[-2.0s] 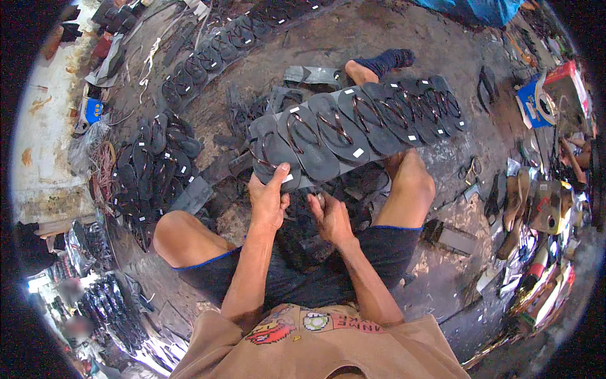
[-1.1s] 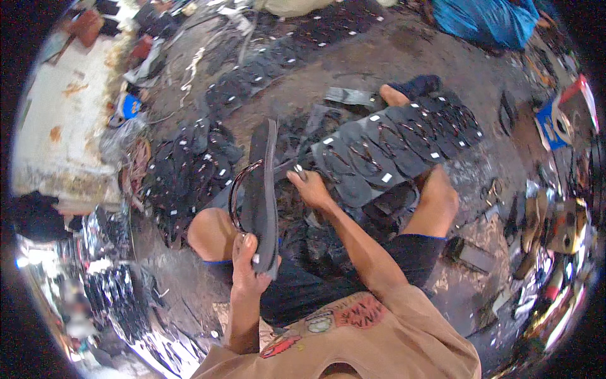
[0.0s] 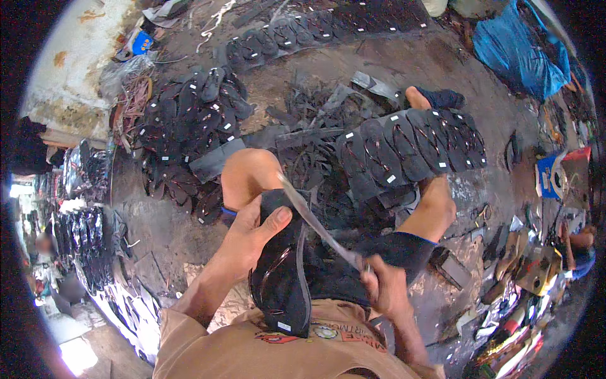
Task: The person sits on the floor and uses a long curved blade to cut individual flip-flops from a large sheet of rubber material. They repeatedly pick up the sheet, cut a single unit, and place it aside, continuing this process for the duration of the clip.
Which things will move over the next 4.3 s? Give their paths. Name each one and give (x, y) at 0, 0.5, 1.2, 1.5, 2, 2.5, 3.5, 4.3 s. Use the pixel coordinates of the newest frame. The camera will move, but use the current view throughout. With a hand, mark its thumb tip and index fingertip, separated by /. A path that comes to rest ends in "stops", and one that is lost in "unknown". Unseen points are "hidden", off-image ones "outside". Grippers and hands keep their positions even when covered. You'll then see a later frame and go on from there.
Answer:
long knife: (327, 237) (316, 128) (351, 231) (309, 197) (317, 214) (356, 100) (286, 211) (357, 208)
black flip-flop: (282, 263) (271, 224) (286, 170) (289, 188) (293, 186) (303, 190) (290, 267) (288, 174)
left hand: (288, 205)/(294, 202) (271, 182)/(273, 169) (304, 190)/(301, 170) (319, 231)/(307, 200) (300, 201)/(297, 196) (317, 233)/(300, 207) (296, 234)/(292, 224) (297, 185)/(299, 171)
right hand: (359, 275)/(365, 266) (362, 142)/(345, 134) (372, 276)/(375, 269) (353, 242)/(354, 240) (338, 260)/(341, 254) (343, 146)/(338, 151) (336, 245)/(335, 224) (378, 265)/(371, 256)

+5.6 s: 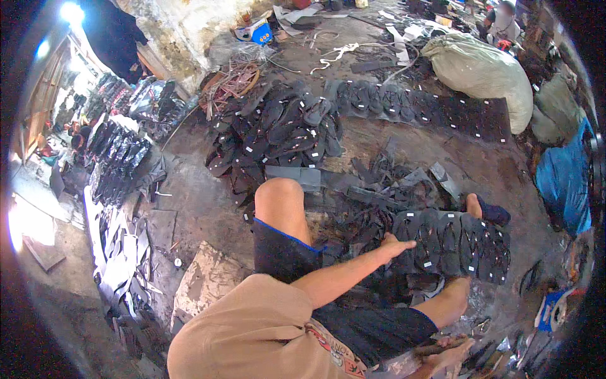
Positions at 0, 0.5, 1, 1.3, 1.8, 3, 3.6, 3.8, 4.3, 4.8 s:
long knife: hidden (437, 295) (400, 253) (394, 254) (407, 207) (390, 265) (361, 242) (354, 218) (412, 283) (398, 256)
black flip-flop: hidden hidden (398, 212) (399, 218) (399, 218) (340, 285) (341, 285) (344, 285) (393, 209) (378, 239)
left hand: (410, 239)/(392, 230) (415, 220)/(403, 217) (409, 214)/(396, 213) (406, 223)/(398, 222) (407, 221)/(402, 224) (359, 242)/(363, 235) (361, 262)/(357, 250) (365, 258)/(361, 250) (398, 228)/(399, 214) (383, 279)/(386, 257)
right hand: (461, 336)/(454, 330) (415, 310)/(414, 307) (393, 275)/(385, 289) (392, 259)/(389, 271) (391, 244)/(401, 236) (390, 324)/(386, 313) (379, 292)/(379, 287) (393, 248)/(385, 238) (406, 319)/(399, 310) (399, 310)/(402, 310)

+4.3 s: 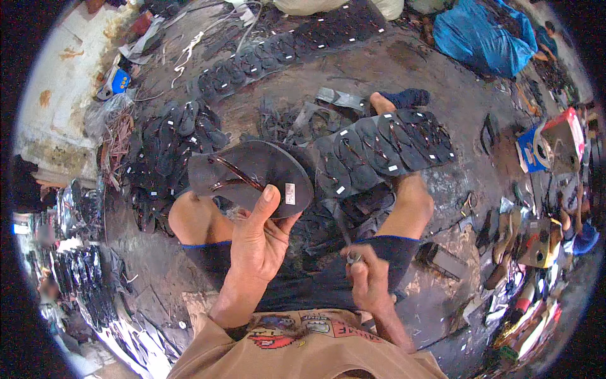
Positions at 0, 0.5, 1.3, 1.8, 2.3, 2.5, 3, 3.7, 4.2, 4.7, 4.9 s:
long knife: (341, 223) (312, 205) (266, 213) (324, 119) (314, 280) (303, 253) (265, 192) (321, 248) (310, 210) (331, 193) (339, 187)
black flip-flop: (252, 177) (271, 208) (255, 226) (288, 225) (269, 275) (270, 274) (270, 263) (245, 198) (269, 212) hidden hidden
left hand: (266, 192)/(265, 175) (302, 241)/(293, 218) (263, 245)/(258, 235) (284, 245)/(255, 211) (247, 220)/(263, 219) (259, 227)/(265, 220) (285, 236)/(278, 223) (261, 205)/(260, 192) (300, 254)/(288, 224) (329, 166)/(306, 169) (351, 169)/(317, 168)
right hand: (358, 260)/(350, 254) (350, 253)/(356, 249) (305, 250)/(306, 245) (289, 179)/(292, 176) (344, 312)/(347, 307) (335, 287)/(340, 281) (287, 207)/(286, 186) (349, 287)/(347, 279) (333, 235)/(335, 236) (431, 219)/(427, 216) (417, 232)/(419, 224)

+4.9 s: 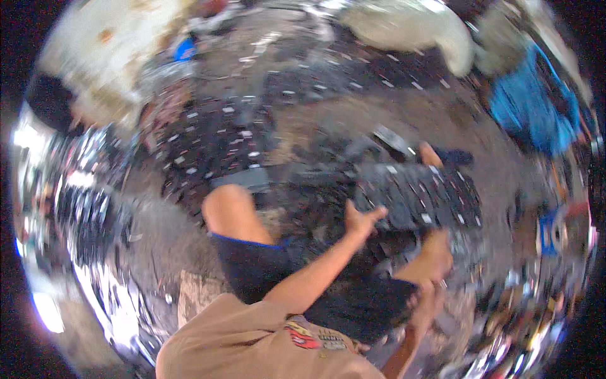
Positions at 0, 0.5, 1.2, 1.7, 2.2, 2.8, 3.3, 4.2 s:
long knife: (369, 224) (385, 215) (367, 210) (350, 207) (382, 156) (337, 243) (315, 239) (344, 274)
black flip-flop: hidden (357, 178) (361, 180) (358, 182) (285, 191) (284, 282) (285, 278) (301, 201)
left hand: (382, 209)/(350, 199) (367, 185)/(350, 181) (369, 187)/(356, 185) (363, 189)/(354, 187) (271, 232)/(276, 221) (289, 234)/(302, 233) (302, 246)/(303, 237) (308, 212)/(315, 201)
right hand: (426, 282)/(429, 276) (369, 251)/(368, 256) (363, 218)/(364, 225) (349, 196)/(363, 189) (351, 184)/(348, 185) (356, 299)/(352, 294) (354, 271)/(357, 262) (352, 318)/(351, 314)

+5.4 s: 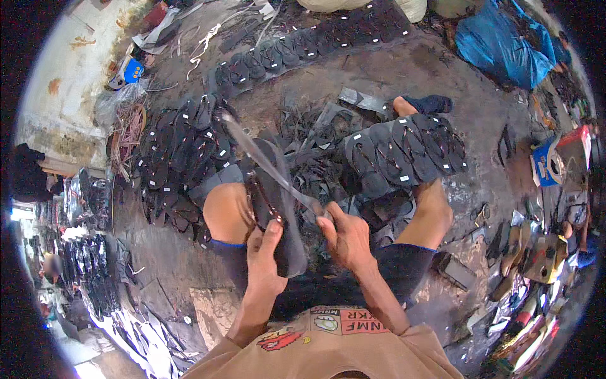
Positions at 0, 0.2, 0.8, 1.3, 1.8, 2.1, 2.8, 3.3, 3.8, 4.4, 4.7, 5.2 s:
long knife: (282, 180) (246, 157) (340, 140) (331, 291) (282, 220) (252, 180) (351, 259) (316, 211) (360, 201) (402, 191) (374, 180) (328, 196)
rubber sheet of flip-flops: (405, 153) (405, 153) (405, 153) (405, 153) (405, 153) (405, 153) (405, 153) (405, 153) (397, 145) (364, 152) (350, 147) (349, 141)
black flip-flop: (273, 204) (258, 207) (299, 244) (289, 283) (291, 282) (296, 277) (267, 202) (284, 223) (237, 145) stops
left hand: (268, 220)/(277, 221) (253, 220)/(266, 222) (298, 208)/(296, 197) (269, 240)/(280, 236) (292, 239)/(287, 232) (300, 237)/(300, 227) (292, 230)/(287, 215) (310, 265)/(305, 246) (370, 167)/(358, 173) (316, 182)/(291, 186) (306, 175)/(296, 186) (300, 168)/(304, 182)
right hand: (317, 226)/(330, 223) (291, 192)/(305, 194) (334, 220)/(333, 199) (365, 332)/(368, 325) (337, 252)/(335, 245) (293, 194)/(290, 179) (373, 298)/(375, 291) (331, 225)/(327, 226) (489, 247)/(474, 244) (388, 234)/(386, 230) (363, 219)/(363, 215) (337, 216)/(344, 225)

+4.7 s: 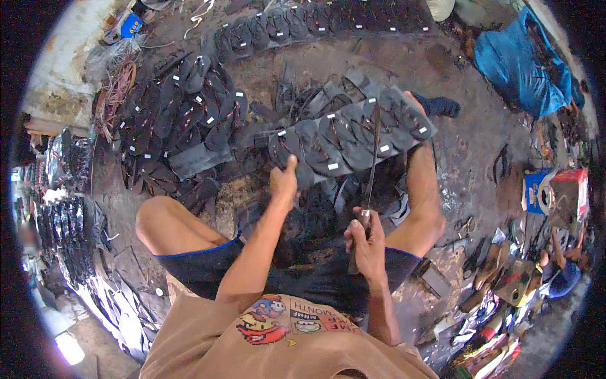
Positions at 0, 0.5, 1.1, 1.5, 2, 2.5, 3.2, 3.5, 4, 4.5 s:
long knife: (371, 180) (318, 186) (294, 146) (287, 132) (317, 145) (371, 201) (269, 216) (277, 223) (362, 200) (315, 195)
rubber sheet of flip-flops: (350, 137) (350, 132) (346, 130) (348, 126) (374, 130) stops
black flip-flop: hidden (287, 155) (287, 158) (284, 155) (253, 186) (266, 276) (266, 280) (269, 283) (289, 162) (289, 217)
left hand: (298, 159)/(284, 168) (293, 151)/(295, 166) (292, 156)/(296, 168) (288, 155)/(292, 167) (250, 213)/(251, 201) (267, 239)/(274, 214) (277, 253)/(273, 232) (278, 246)/(277, 227) (288, 147)/(299, 138) (309, 229)/(294, 203)
right hand: (353, 220)/(353, 215) (325, 211)/(331, 220) (308, 180)/(319, 182) (313, 160)/(313, 145) (305, 151)/(296, 166) (363, 268)/(353, 251) (323, 261)/(327, 242) (314, 241)/(298, 206) (360, 244)/(355, 227) (350, 259)/(353, 249)

